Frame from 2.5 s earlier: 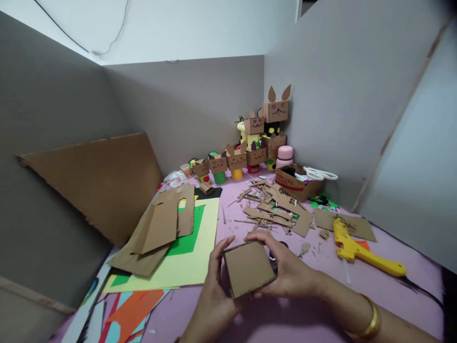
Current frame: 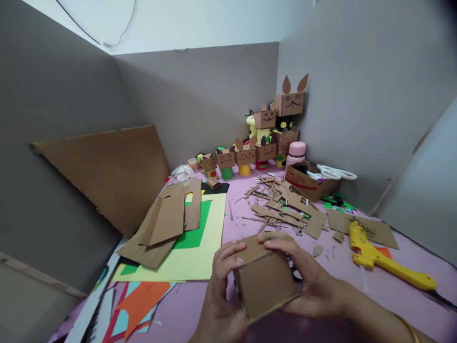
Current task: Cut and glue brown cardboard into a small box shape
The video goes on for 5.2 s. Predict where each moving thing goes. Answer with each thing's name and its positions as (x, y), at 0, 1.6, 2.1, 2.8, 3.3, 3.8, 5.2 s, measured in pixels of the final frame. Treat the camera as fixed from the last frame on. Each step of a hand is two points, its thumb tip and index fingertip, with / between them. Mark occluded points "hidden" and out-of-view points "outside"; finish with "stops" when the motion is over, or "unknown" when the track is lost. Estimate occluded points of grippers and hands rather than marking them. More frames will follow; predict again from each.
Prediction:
small brown cardboard box: (264, 280) (251, 261) (254, 262) (258, 263) (258, 265) (259, 266) (253, 263)
yellow hot glue gun: (378, 257) (361, 243) (364, 240) (364, 285) (297, 322) (298, 318) (313, 322)
left hand: (266, 306)/(244, 265) (258, 285)/(231, 239) unknown
right hand: (272, 312)/(266, 247) (368, 257)/(362, 231) (384, 258)/(367, 240) (353, 286)/(345, 274) (303, 340)/(286, 308) (301, 325)/(286, 304) (310, 325)/(297, 315)

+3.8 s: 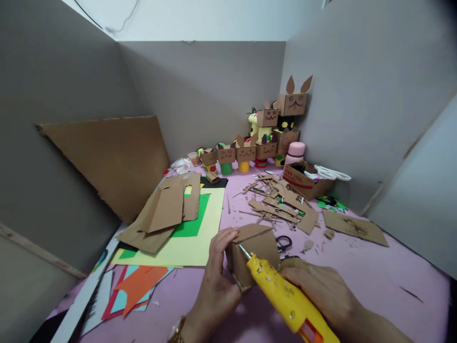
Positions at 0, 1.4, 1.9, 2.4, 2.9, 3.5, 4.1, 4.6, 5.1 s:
yellow hot glue gun: (287, 297) (300, 302) (300, 302) (301, 302) (301, 301) (300, 303) (300, 301) (303, 299) (308, 296)
left hand: (248, 268)/(237, 236) (245, 267)/(241, 241) (245, 269)/(241, 242) (244, 267)/(241, 242) (245, 268)/(242, 243) (244, 266)/(241, 243) (244, 267)/(242, 243) (246, 269)/(242, 243) (246, 271)/(241, 246)
right hand: (290, 302)/(277, 285) (297, 304)/(286, 296) (297, 302)/(286, 300) (296, 301)/(288, 299) (297, 303)/(288, 303) (293, 298)/(294, 303) (292, 302)/(291, 303) (296, 304)/(291, 304) (291, 306)/(289, 297)

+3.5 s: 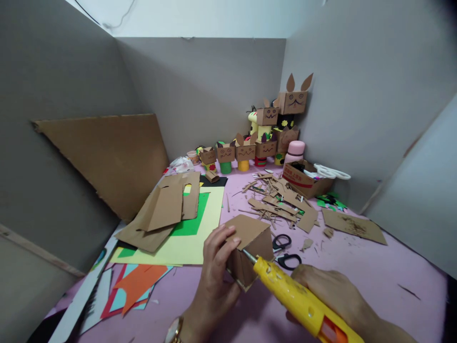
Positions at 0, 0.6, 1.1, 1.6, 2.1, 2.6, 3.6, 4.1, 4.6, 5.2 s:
yellow hot glue gun: (300, 301) (299, 299) (303, 297) (308, 294) (306, 298) (300, 302) (302, 303) (303, 300) (304, 300) (325, 289)
right hand: (292, 296)/(294, 301) (292, 300)/(291, 301) (296, 302)/(290, 302) (291, 304)/(288, 295) (292, 307)/(291, 299) (295, 308)/(288, 301) (295, 309)/(288, 305) (301, 304)/(290, 303) (298, 304)/(291, 299) (299, 295)/(295, 285)

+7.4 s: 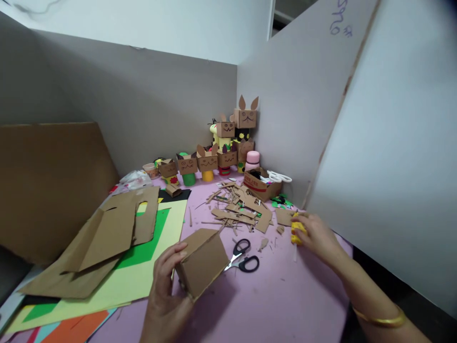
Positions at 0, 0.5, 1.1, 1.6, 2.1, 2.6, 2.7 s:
small brown cardboard box: (202, 262) (205, 271) (215, 277) stops
yellow hot glue gun: (298, 230) (312, 241) stops
left hand: (195, 275)/(184, 256) (209, 289)/(190, 262) (219, 302)/(200, 265) (217, 298)/(200, 265) stops
right hand: (295, 230)/(287, 224) (219, 311)/(205, 240) (225, 295)/(213, 254) (226, 291)/(213, 255) (225, 292)/(213, 256) stops

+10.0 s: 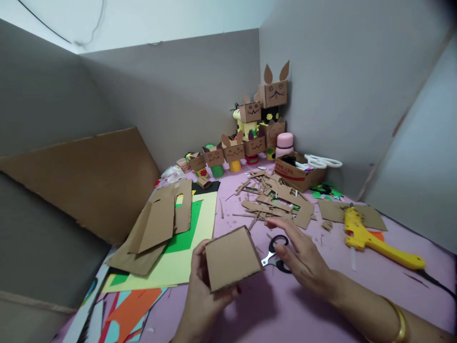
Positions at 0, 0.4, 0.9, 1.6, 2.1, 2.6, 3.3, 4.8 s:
small brown cardboard box: (231, 259) (213, 250) (208, 251) (205, 252) (214, 257) (216, 258) (230, 265) (209, 251)
black-handled scissors: (276, 255) (268, 261) (270, 263) (269, 251) (266, 256) (267, 254) (269, 253) (264, 278)
left hand: (241, 286)/(212, 241) (205, 261)/(197, 244) (195, 256)/(188, 248) (190, 259)/(182, 248) (196, 267)/(193, 254) (196, 269)/(195, 255) (210, 274)/(214, 261) (195, 261)/(190, 247)
right hand: (275, 247)/(265, 224) (271, 253)/(268, 256) (288, 261)/(269, 262) (265, 258)/(253, 238) (263, 271)/(253, 252) (262, 269)/(256, 258) (268, 267)/(254, 250) (263, 300)/(258, 284)

